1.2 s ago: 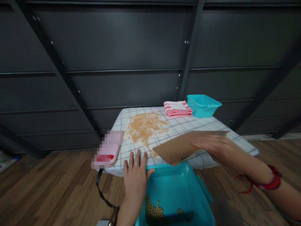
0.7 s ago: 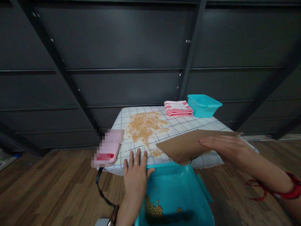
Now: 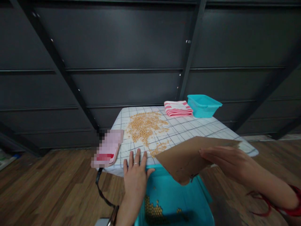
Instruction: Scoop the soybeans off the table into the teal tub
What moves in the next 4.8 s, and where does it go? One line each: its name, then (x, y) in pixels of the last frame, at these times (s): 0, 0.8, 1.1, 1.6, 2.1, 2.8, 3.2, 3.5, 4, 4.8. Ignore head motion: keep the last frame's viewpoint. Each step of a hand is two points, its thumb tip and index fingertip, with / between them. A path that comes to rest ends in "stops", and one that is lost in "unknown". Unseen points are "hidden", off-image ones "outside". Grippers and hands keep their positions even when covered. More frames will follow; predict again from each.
brown cardboard sheet: (192, 158) (176, 138) (172, 132) (173, 130) (177, 130) (172, 134) (179, 136) (179, 137) (177, 139) (178, 142)
right hand: (218, 159)/(202, 157) (193, 141)/(181, 142) (187, 134)/(177, 135) (190, 130)/(178, 129) (194, 132)/(182, 132) (190, 134)/(178, 133) (198, 134)/(186, 135) (197, 136)/(185, 138) (195, 137)/(183, 139) (198, 139)/(185, 142)

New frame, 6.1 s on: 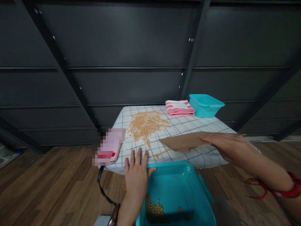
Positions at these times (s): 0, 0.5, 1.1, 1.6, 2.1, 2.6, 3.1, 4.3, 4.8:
brown cardboard sheet: (193, 141) (196, 147) (200, 151) (201, 170) (201, 158) (206, 161) (190, 145) (193, 161) (189, 145)
right hand: (221, 143)/(200, 142) (226, 150)/(203, 147) (229, 157)/(208, 157) (234, 178)/(210, 174) (230, 162)/(212, 161) (245, 165)/(222, 165) (210, 146)/(196, 147) (218, 160)/(199, 163) (213, 147)/(197, 146)

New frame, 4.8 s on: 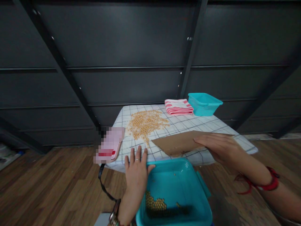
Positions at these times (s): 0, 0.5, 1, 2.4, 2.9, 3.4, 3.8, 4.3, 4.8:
brown cardboard sheet: (186, 143) (168, 132) (173, 137) (176, 130) (167, 131) (162, 123) (167, 119) (170, 126) (167, 126)
right hand: (209, 144)/(194, 143) (182, 133)/(172, 134) (191, 139)/(180, 140) (193, 132)/(179, 131) (182, 133)/(172, 133) (173, 123)/(164, 123) (182, 116)/(175, 117) (182, 126)/(173, 126) (180, 127)/(170, 126)

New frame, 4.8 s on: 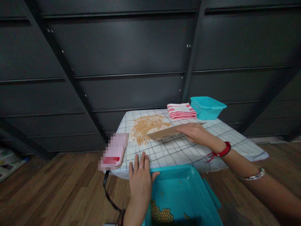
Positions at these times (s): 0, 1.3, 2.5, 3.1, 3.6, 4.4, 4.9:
brown cardboard sheet: (171, 131) (172, 134) (179, 134) (180, 135) (179, 133) (178, 134) (183, 138)
right hand: (185, 132)/(175, 131) (187, 134)/(177, 135) (195, 136)/(184, 135) (196, 136)/(184, 136) (195, 133)/(184, 133) (192, 136)/(181, 135) (202, 138)/(189, 138)

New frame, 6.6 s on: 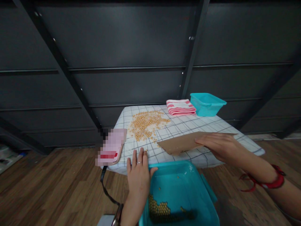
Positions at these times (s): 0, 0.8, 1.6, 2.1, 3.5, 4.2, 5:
brown cardboard sheet: (189, 142) (181, 135) (180, 135) (181, 137) (184, 136) (181, 137) (188, 136)
right hand: (211, 142)/(196, 143) (201, 135)/(189, 135) (200, 135)/(188, 136) (199, 135)/(186, 137) (203, 135)/(190, 136) (199, 135)/(187, 138) (205, 136)/(191, 136)

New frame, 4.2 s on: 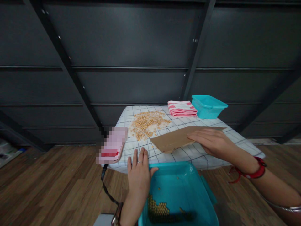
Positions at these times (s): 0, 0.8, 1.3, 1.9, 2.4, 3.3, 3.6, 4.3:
brown cardboard sheet: (182, 138) (189, 137) (191, 143) (198, 143) (195, 148) (180, 143) (184, 148) (197, 149)
right hand: (200, 137)/(188, 139) (206, 138)/(193, 137) (212, 144)/(197, 144) (224, 147)/(206, 145) (222, 147)/(204, 148) (200, 141)/(188, 142) (207, 145)/(194, 148) (223, 151)/(203, 150)

